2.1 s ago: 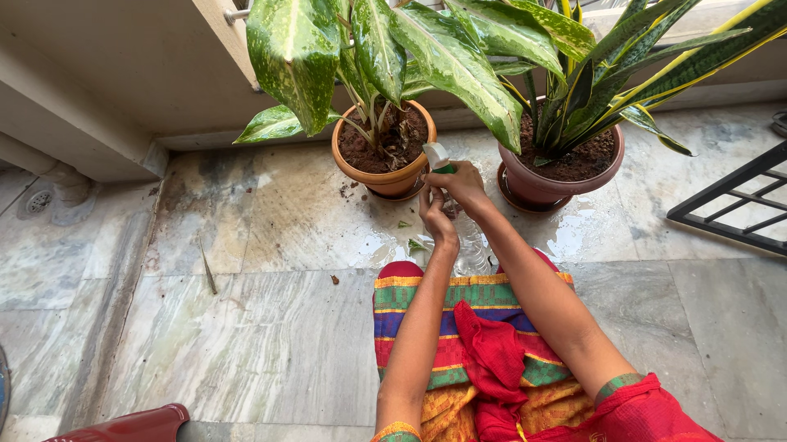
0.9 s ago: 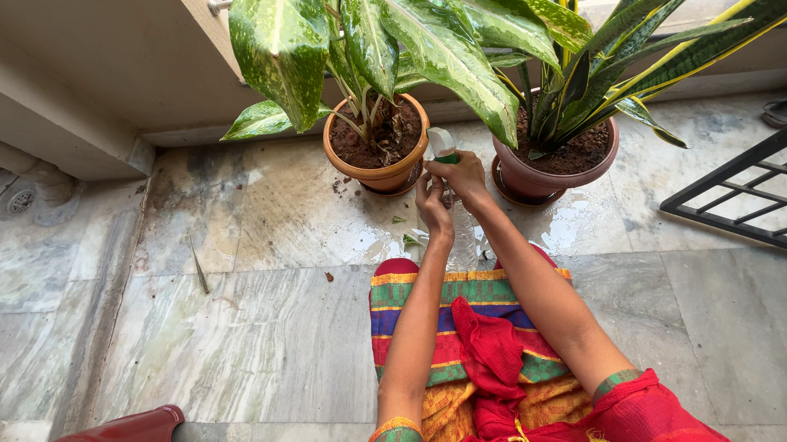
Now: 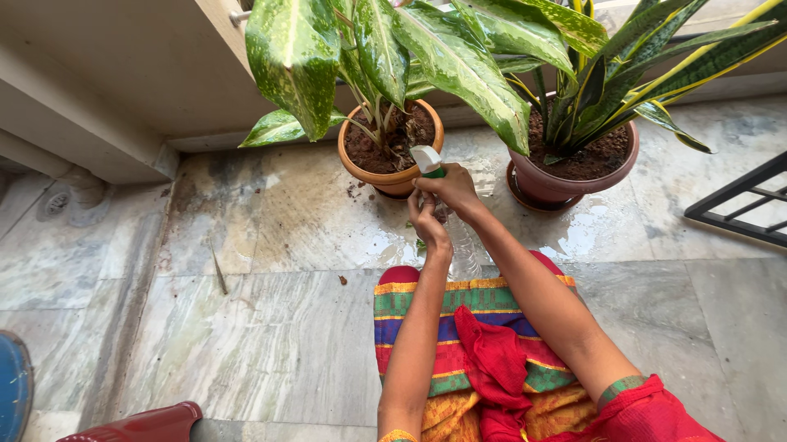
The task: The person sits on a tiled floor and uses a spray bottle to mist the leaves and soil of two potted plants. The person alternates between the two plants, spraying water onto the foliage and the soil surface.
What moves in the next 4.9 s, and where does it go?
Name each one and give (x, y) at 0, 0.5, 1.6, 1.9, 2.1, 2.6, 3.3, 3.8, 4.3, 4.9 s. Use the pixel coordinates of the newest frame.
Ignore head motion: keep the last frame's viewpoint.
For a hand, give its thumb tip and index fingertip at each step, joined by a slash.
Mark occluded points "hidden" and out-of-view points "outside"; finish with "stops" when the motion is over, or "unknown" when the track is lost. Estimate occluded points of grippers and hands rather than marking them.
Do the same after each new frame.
clear spray bottle with white and green nozzle: (430, 167) (415, 168) (395, 171) (383, 175) (376, 178) (371, 182) (369, 179) (391, 170) (424, 159) (456, 157)
left hand: (423, 192)/(425, 184) (411, 191)/(412, 182) (393, 197)/(385, 182) (382, 202)/(371, 186) (382, 206)/(369, 191) (376, 212)/(356, 192) (376, 209)/(360, 190) (387, 194)/(384, 181) (414, 181)/(414, 169) (440, 177)/(435, 160)
right hand: (419, 185)/(425, 181) (403, 185)/(415, 182) (383, 189)/(390, 179) (373, 195)/(372, 178) (368, 197)/(370, 184) (361, 203)/(360, 184) (363, 200)/(364, 182) (379, 188)/(387, 178) (410, 172)/(421, 167) (437, 169)/(443, 159)

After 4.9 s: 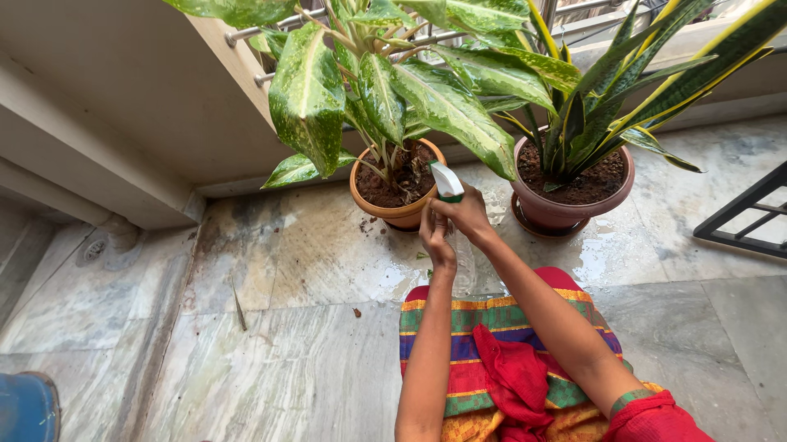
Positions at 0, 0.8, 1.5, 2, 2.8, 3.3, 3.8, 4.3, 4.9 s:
clear spray bottle with white and green nozzle: (450, 190) (462, 202) (455, 209) (458, 209) (465, 203) stops
left hand: (437, 209)/(432, 194) (453, 225)/(452, 210) (442, 230)/(443, 220) (444, 224)/(447, 223) (450, 222)/(458, 219) (450, 221)/(460, 217) (449, 219)/(462, 217) (445, 220)/(449, 206) (445, 219)/(447, 204)
right hand: (433, 202)/(440, 193) (449, 217)/(462, 210) (441, 220)/(454, 214) (443, 222)/(457, 218) (450, 212)/(461, 215) (451, 210)/(466, 213) (451, 210)/(463, 212) (447, 209)/(457, 204) (448, 209)/(458, 205)

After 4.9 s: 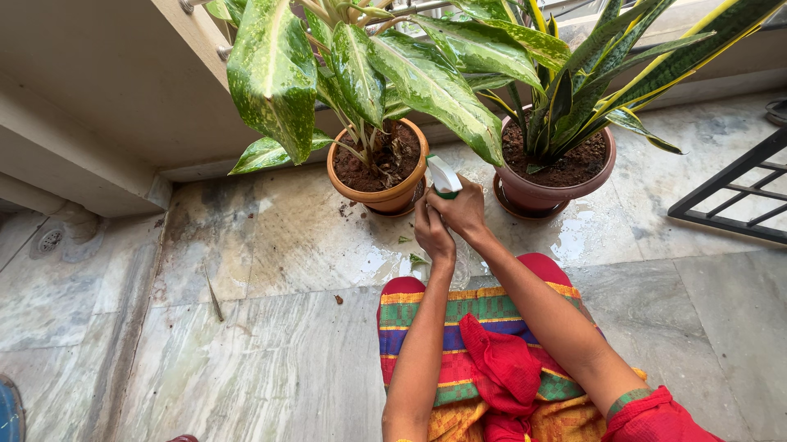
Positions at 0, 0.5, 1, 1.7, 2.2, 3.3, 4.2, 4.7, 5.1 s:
clear spray bottle with white and green nozzle: (446, 185) (445, 186) (453, 184) (455, 186) (437, 186) (434, 116) (465, 112) (506, 108) (545, 110)
left hand: (428, 203)/(429, 187) (422, 200)/(429, 191) (428, 206)/(433, 183) (431, 198)/(435, 184) (410, 202)/(423, 181) (401, 135)/(428, 119) (432, 130)/(447, 107) (473, 124)/(486, 104) (511, 124)/(530, 121)
right hand: (430, 193)/(440, 188) (423, 198)/(428, 184) (430, 192)/(440, 188) (434, 188)/(441, 186) (415, 187)/(428, 184) (400, 126)/(423, 116) (432, 116)/(449, 111) (473, 110)/(486, 105) (512, 114)/(524, 115)

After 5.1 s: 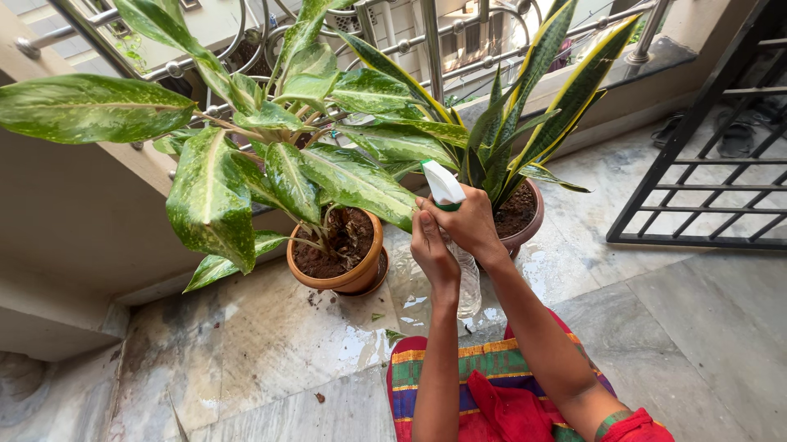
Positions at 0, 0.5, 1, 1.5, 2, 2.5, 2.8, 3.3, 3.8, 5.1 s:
clear spray bottle with white and green nozzle: (446, 193) (468, 189) (494, 190) (512, 196) (525, 194) (534, 191) (541, 187) (552, 183) (539, 185) (551, 188)
left hand: (420, 211)/(439, 202) (444, 209)/(460, 198) (472, 210)/(483, 197) (487, 210)/(505, 204) (501, 208)/(507, 193) (508, 202)/(517, 189) (514, 200)/(520, 189) (529, 216)/(528, 186) (508, 213)/(513, 184) (527, 213)/(524, 189)
right hand: (419, 202)/(432, 199) (444, 200)/(452, 193) (470, 199)/(482, 194) (487, 204)/(502, 196) (497, 200)/(504, 195) (508, 191)/(520, 188) (516, 185)/(530, 173) (525, 181)/(534, 186) (511, 187)/(526, 182) (525, 184)/(535, 186)

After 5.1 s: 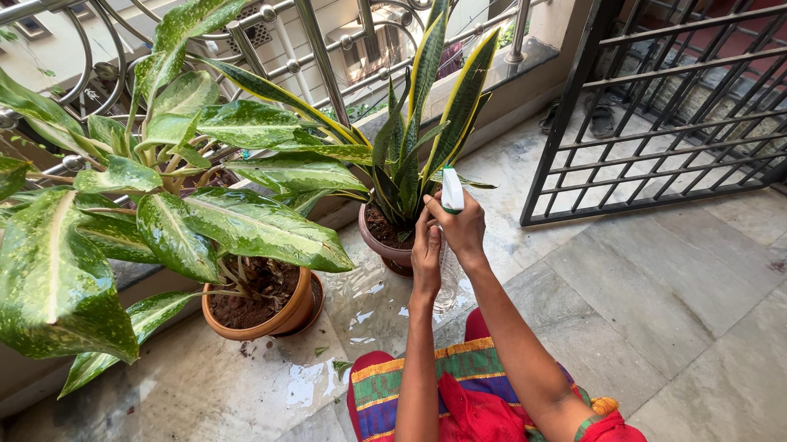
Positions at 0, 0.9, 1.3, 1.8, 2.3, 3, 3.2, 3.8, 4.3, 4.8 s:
clear spray bottle with white and green nozzle: (453, 198) (450, 203) (448, 209) (449, 209) (452, 210) (449, 220) (443, 229) (423, 242) stops
left hand: (434, 228)/(429, 203) (437, 231)/(431, 209) (435, 228)/(432, 217) (434, 229)/(434, 217) (437, 229)/(439, 212) (434, 242)/(429, 226) (432, 251)/(421, 233) (411, 265)/(409, 248) (405, 267)/(403, 255) (405, 266)/(403, 254)
right hand: (428, 198)/(438, 198) (427, 203)/(441, 194) (427, 207)/(440, 207) (428, 207)/(445, 195) (433, 204)/(445, 207) (428, 218)/(439, 221) (422, 228)/(427, 232) (405, 249)/(415, 248) (399, 250)/(406, 259) (398, 250)/(405, 257)

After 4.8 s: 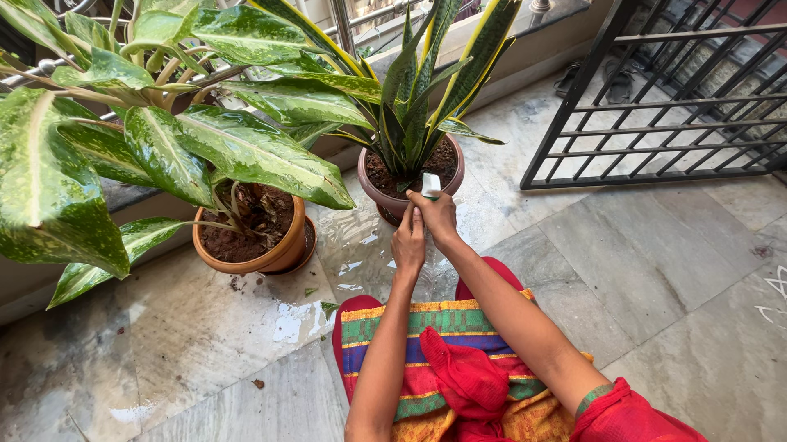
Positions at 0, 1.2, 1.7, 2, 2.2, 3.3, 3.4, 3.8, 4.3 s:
clear spray bottle with white and green nozzle: (430, 189) (423, 198) (432, 199) (429, 197) (425, 199) (416, 190) (413, 190) (407, 194) (409, 200)
left hand: (416, 210)/(413, 199) (407, 212)/(412, 211) (416, 214)/(419, 212) (414, 215)/(415, 212) (412, 215)/(414, 211) (398, 204)/(400, 191) (396, 205)/(399, 192) (393, 210)/(393, 198) (396, 216)/(399, 208)
right hand: (410, 193)/(415, 201) (405, 204)/(417, 206) (414, 205)/(422, 211) (412, 207)/(421, 215) (409, 207)/(419, 208) (397, 192)/(405, 189) (396, 194)/(403, 192) (391, 199)/(398, 197) (395, 208)/(405, 206)

